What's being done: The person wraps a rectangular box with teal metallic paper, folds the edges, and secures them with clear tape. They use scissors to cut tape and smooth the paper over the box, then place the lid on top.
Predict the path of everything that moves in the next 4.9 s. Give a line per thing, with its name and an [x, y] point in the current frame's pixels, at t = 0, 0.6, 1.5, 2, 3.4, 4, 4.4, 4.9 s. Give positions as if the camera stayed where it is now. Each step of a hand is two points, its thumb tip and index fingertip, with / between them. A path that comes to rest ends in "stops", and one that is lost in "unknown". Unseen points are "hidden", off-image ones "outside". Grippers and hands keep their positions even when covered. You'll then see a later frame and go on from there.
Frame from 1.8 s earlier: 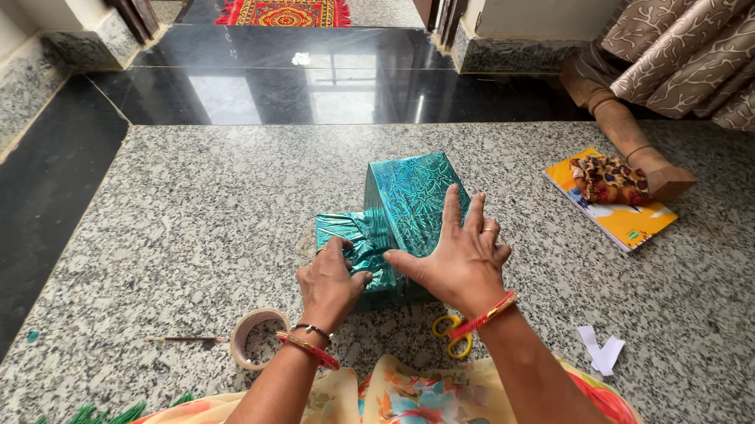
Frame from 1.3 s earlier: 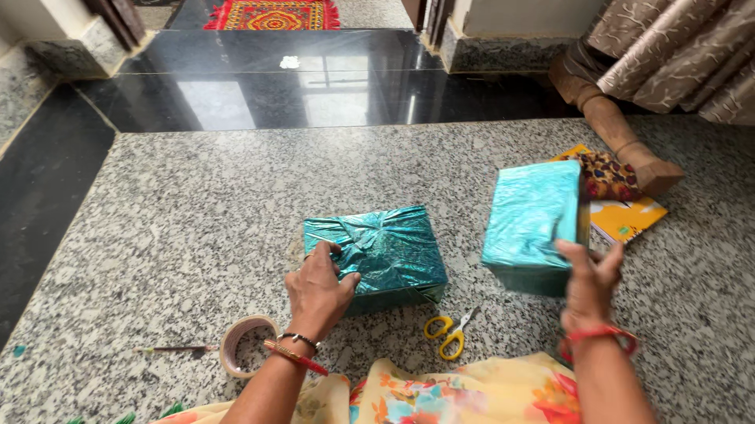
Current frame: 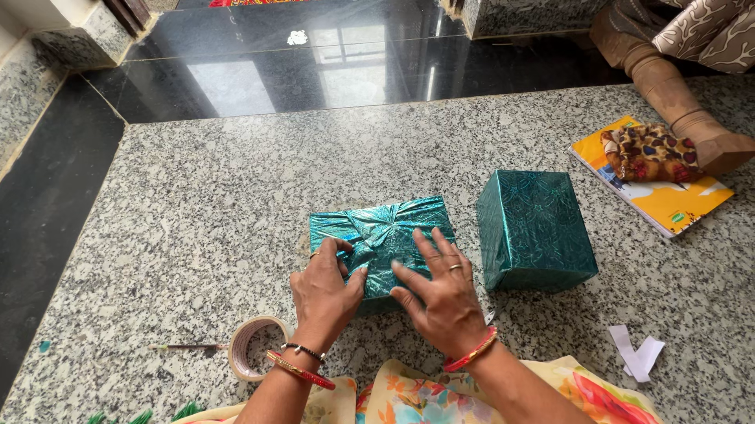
left hand: [363, 269]/[347, 251] [375, 274]/[371, 255] [375, 273]/[369, 258] [376, 271]/[369, 245] [376, 269]/[374, 240] [376, 264]/[365, 254] stops
right hand: [395, 291]/[397, 265] [403, 290]/[398, 272] [383, 261]/[392, 229] [386, 261]/[393, 227] [379, 262]/[392, 223] [389, 263]/[425, 217] [399, 257]/[436, 208] [398, 252]/[445, 202]

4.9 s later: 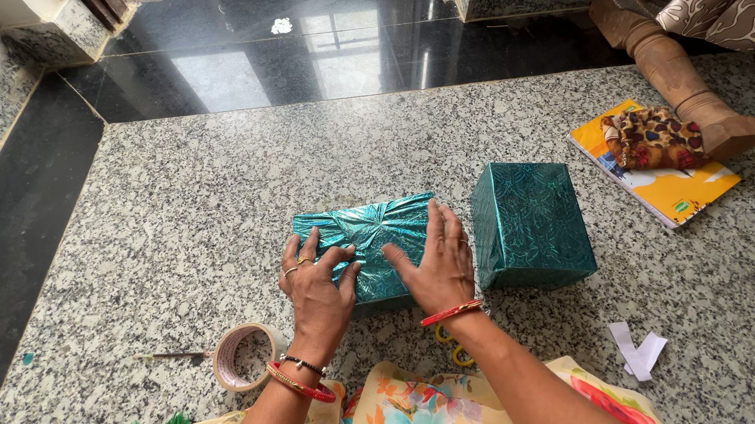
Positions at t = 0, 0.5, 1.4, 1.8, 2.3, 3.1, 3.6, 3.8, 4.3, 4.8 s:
wrinkled teal foil-wrapped box: [367, 247] [367, 247] [374, 255] [374, 253] [376, 255] [378, 252] [389, 256] [385, 257] [387, 256] [391, 261]
left hand: [359, 268]/[352, 253] [354, 267]/[349, 252] [316, 241]/[323, 239] [270, 231]/[293, 266] [284, 232]/[295, 263] [258, 242]/[308, 263] [234, 229]/[300, 261] [249, 229]/[306, 258] [264, 245]/[325, 280] [239, 222]/[311, 263]
right hand: [387, 252]/[435, 198] [404, 247]/[433, 201] [440, 223]/[439, 229] [481, 209]/[446, 228] [474, 204]/[448, 222] [461, 213]/[425, 223] [486, 194]/[438, 217] [485, 195]/[431, 211] [473, 203]/[435, 222] [477, 194]/[447, 219]

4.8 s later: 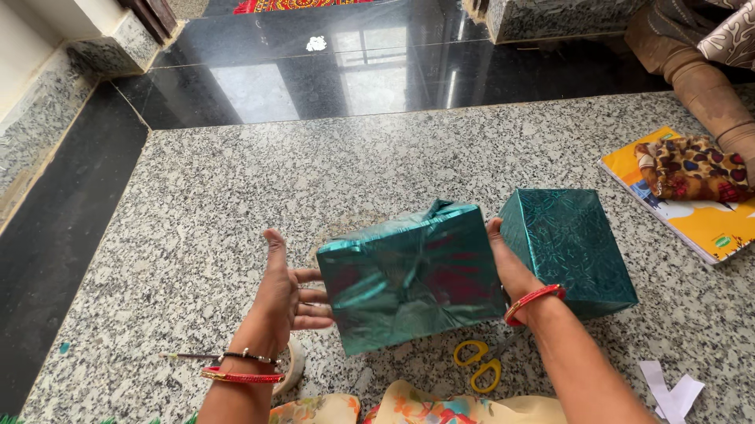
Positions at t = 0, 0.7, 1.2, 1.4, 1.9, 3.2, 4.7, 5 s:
wrinkled teal foil-wrapped box: [410, 278] [403, 253] [398, 245] [397, 248] [398, 249] [400, 285] stops
left hand: [265, 232]/[330, 275] [303, 248]/[340, 293] [256, 229]/[312, 250] [262, 229]/[307, 247] [306, 240]/[333, 262] [284, 238]/[325, 282] [294, 237]/[327, 281] [293, 236]/[326, 280]
right hand: [501, 216]/[468, 238] [495, 226]/[466, 249] [534, 212]/[484, 214] [519, 216]/[488, 213] [515, 217]/[474, 229] [506, 217]/[466, 243] [498, 218]/[467, 244] [499, 218]/[467, 244]

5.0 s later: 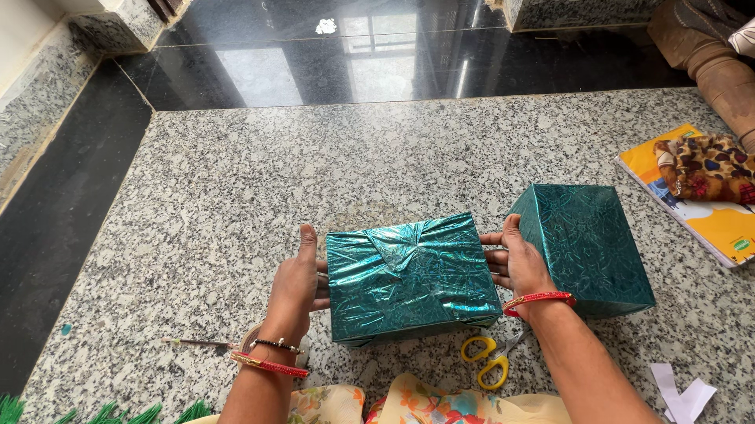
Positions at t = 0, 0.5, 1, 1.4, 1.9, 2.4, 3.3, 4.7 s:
left hand: [303, 226]/[334, 271] [303, 226]/[340, 267] [304, 225]/[339, 266] [301, 227]/[336, 265] [301, 226]/[334, 264] [301, 227]/[335, 263] [295, 228]/[332, 262] [294, 229]/[296, 270]
right hand: [517, 215]/[479, 240] [515, 216]/[479, 242] [516, 215]/[479, 240] [514, 216]/[478, 241] [499, 224]/[472, 234] [503, 221]/[468, 235] [506, 222]/[469, 240] [538, 216]/[494, 234]

